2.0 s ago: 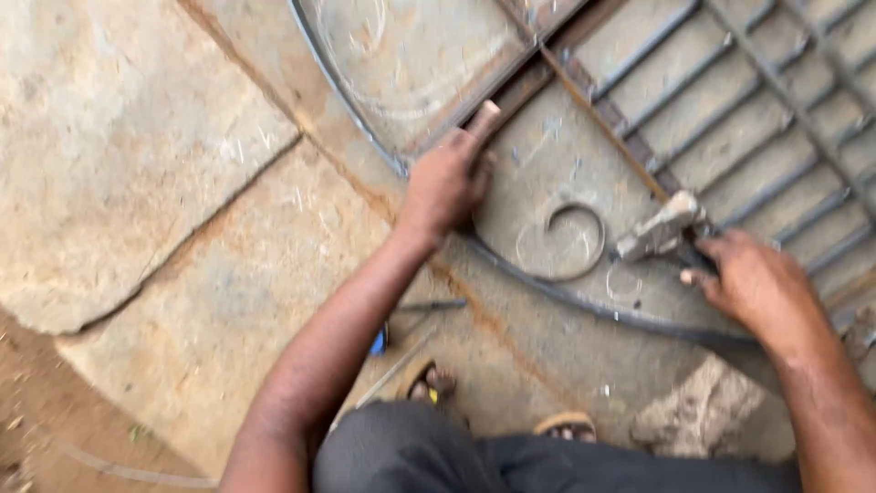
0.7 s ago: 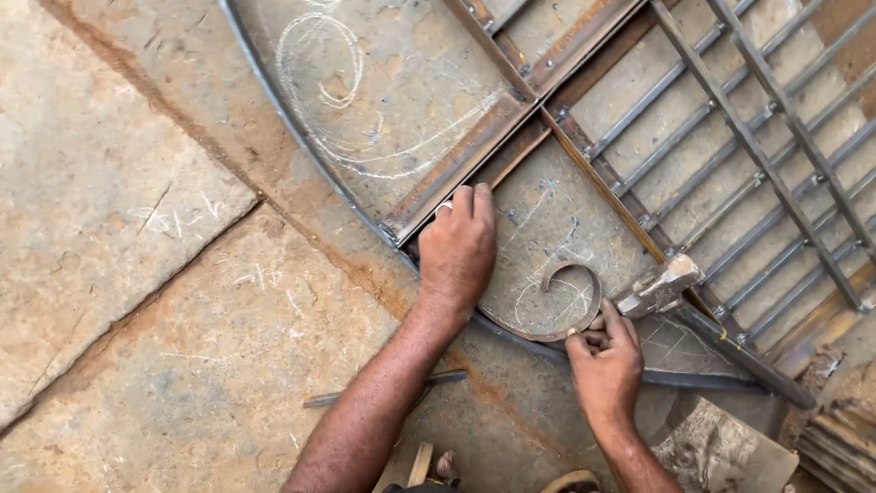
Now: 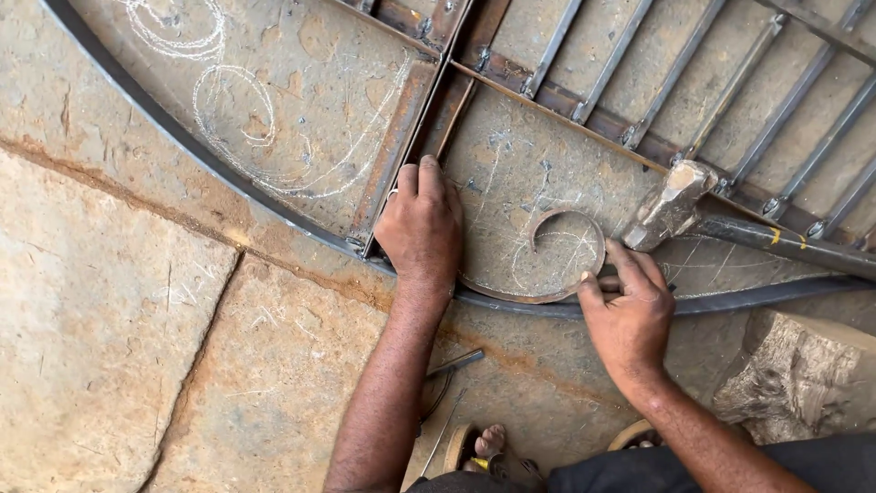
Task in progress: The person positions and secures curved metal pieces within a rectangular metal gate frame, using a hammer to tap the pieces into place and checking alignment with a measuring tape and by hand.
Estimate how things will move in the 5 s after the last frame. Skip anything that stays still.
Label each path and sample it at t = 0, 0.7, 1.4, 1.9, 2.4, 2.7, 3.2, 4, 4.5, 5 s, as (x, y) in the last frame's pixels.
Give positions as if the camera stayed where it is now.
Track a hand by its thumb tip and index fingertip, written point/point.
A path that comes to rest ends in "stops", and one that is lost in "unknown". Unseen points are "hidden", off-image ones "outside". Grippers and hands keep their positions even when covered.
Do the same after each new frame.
curled metal scroll strip: (527, 299) (527, 301) (494, 297) (495, 300) (493, 299) (491, 298) (486, 295) (800, 318) (738, 354) (651, 345)
left hand: (441, 177)/(424, 159) (443, 179)/(435, 158) (439, 178)/(430, 155) (435, 183)/(427, 148) (431, 181)/(425, 147) (428, 180)/(424, 146) (425, 176)/(421, 142) (523, 315)/(511, 267) (668, 399)/(667, 366) (683, 439)/(679, 414)
right hand: (587, 278)/(610, 241) (571, 316)/(567, 293) (518, 327)/(514, 295) (515, 332)/(511, 298) (509, 330)/(509, 297) (506, 327)/(507, 295) (510, 319)/(504, 290) (820, 417)/(738, 375) (791, 380)/(739, 350) (644, 374)/(620, 365)

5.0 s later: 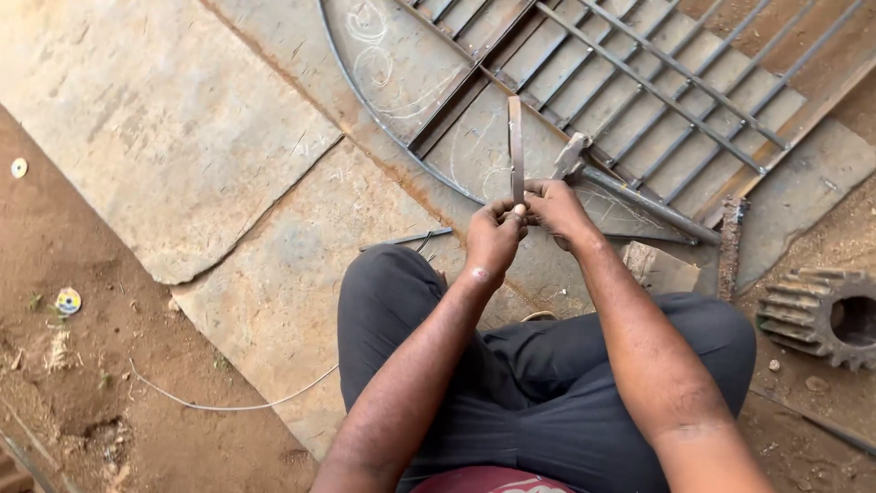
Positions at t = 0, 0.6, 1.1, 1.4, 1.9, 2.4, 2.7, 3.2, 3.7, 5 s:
curled metal scroll strip: (516, 157) (494, 156) (482, 219) (483, 212) (486, 194) (484, 180) (478, 181) (482, 176) (478, 183) (497, 201)
metal-handled sledgehammer: (605, 179) (605, 179) (605, 179) (605, 179) (548, 107) (555, 115) (462, 89) (427, 90) (501, 117) (555, 83)
left hand: (522, 207)/(527, 204) (501, 216)/(507, 218) (481, 117)/(485, 142) (482, 113)/(484, 140) (474, 99)/(479, 120) (476, 104)/(467, 112) (466, 104)/(460, 112) (455, 100)/(460, 103) (462, 107)/(457, 113) (449, 123)/(453, 140)
right hand: (518, 194)/(509, 195) (524, 191)/(515, 183) (508, 175)/(506, 179) (506, 163)/(508, 173) (564, 165)/(575, 157) (584, 172)/(597, 155) (524, 152)/(529, 137) (502, 127)/(508, 128) (557, 145)/(561, 153) (591, 130)/(598, 142)

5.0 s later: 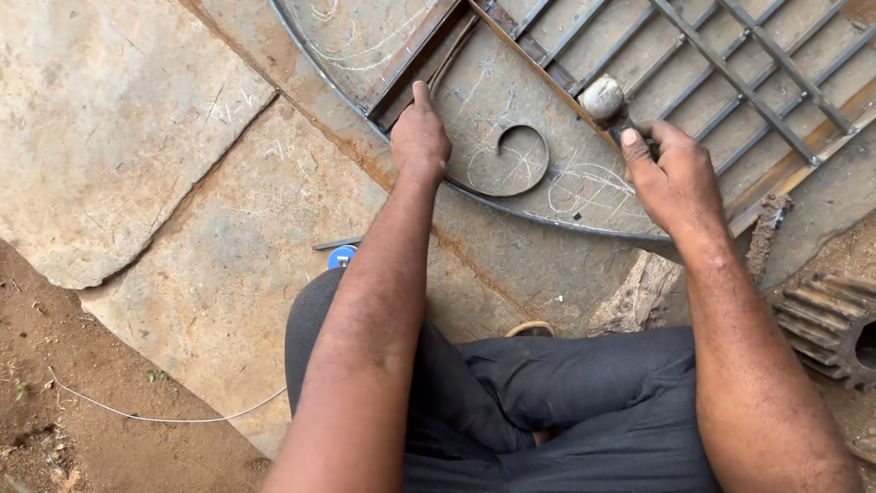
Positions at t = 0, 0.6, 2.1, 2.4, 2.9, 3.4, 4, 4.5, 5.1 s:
metal-handled sledgehammer: (619, 126) (616, 124) (595, 146) (571, 173) (593, 152) (587, 181) (573, 216) (622, 163) (638, 156)
left hand: (422, 92)/(427, 111) (507, 146)/(441, 71) (412, 104)/(413, 98) (415, 109)/(415, 99) (411, 111)/(414, 105) (415, 113)/(419, 111) (416, 114)/(418, 106) (423, 108)/(410, 110) (420, 104)/(412, 100)
right hand: (625, 133)/(627, 143) (620, 134)/(623, 142) (594, 173)/(606, 145) (581, 189)/(584, 169) (586, 166)/(613, 182) (574, 201)/(601, 198) (562, 206)/(585, 205) (624, 180)/(648, 205) (640, 171)/(655, 176)

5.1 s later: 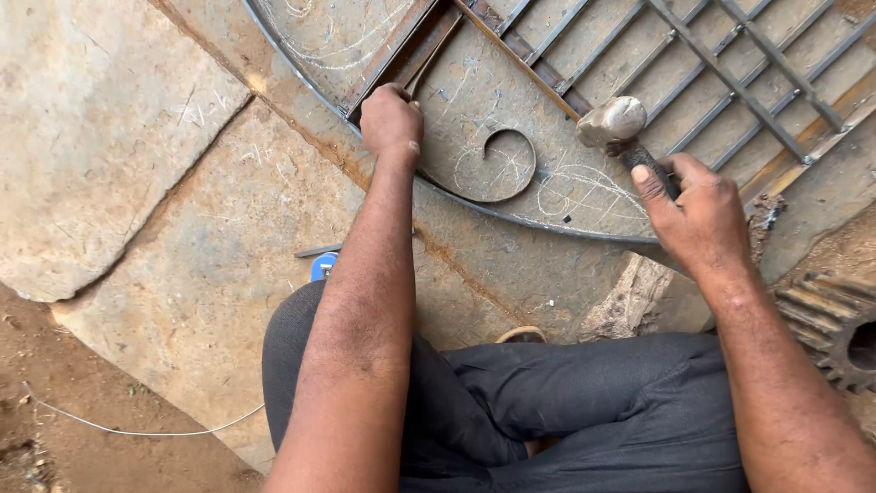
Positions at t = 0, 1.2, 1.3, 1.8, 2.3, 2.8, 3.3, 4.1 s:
metal-handled sledgehammer: (635, 157) (620, 189) (619, 197) (622, 225) stops
left hand: (414, 104)/(406, 100) (415, 66)/(414, 54) (412, 78)/(413, 69) (408, 105)/(395, 56) (415, 128)/(413, 78) stops
right hand: (637, 173)/(654, 177) (643, 218)/(637, 193) (643, 224)/(634, 195) (550, 197)/(554, 173) (529, 198)/(543, 168) (528, 196)/(545, 162) (524, 198)/(541, 166) (526, 194)/(539, 166)

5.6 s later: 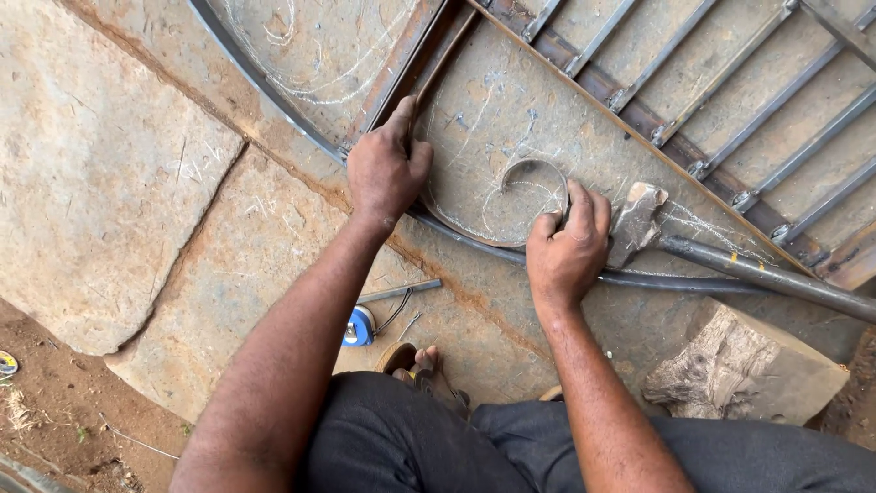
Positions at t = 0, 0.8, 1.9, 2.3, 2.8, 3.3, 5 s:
curled metal scroll strip: (479, 237) (483, 235) (484, 237) (482, 237) (478, 232) (483, 237) (478, 152)
left hand: (414, 144)/(406, 94) (422, 139)/(410, 87) (424, 144)/(409, 93) (424, 145)/(411, 95) (421, 145)/(408, 93) (426, 130)/(404, 88) (386, 474)/(368, 453)
right hand: (559, 213)/(573, 179) (554, 216)/(571, 184) (558, 217)/(574, 185) (558, 216)/(574, 186) (549, 214)/(574, 179) (553, 216)/(580, 181) outside

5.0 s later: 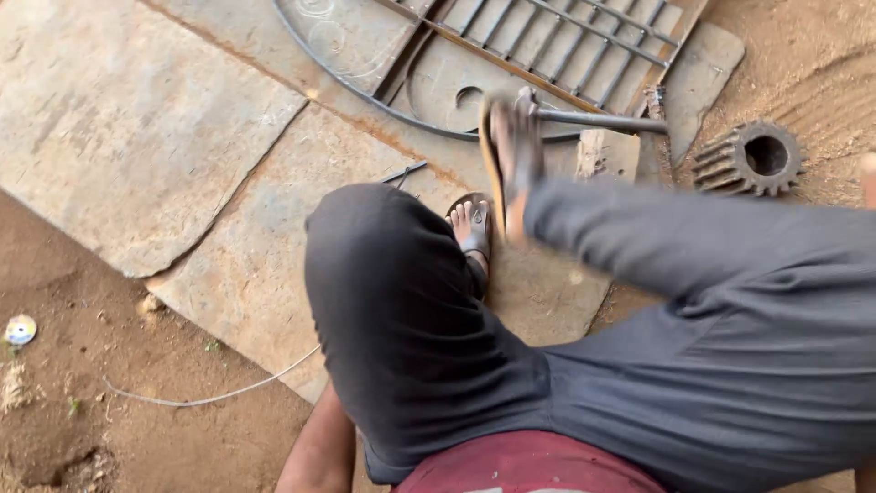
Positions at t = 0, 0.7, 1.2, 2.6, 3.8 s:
metal-handled sledgehammer: (561, 116) (554, 86) (662, 70) (718, 90) (718, 90)
long thin white wire: (226, 396) (369, 170) (373, 108) (573, 64) (514, 39)
left hand: (356, 294)/(341, 286) (332, 187)/(328, 188) (329, 118)/(334, 120) (546, 109)/(555, 107) (496, 83)/(493, 77)
right hand: (825, 164)/(829, 151) (571, 95)/(568, 81) (661, 98)/(675, 93) (625, 102)/(619, 94) (540, 90)/(538, 72)

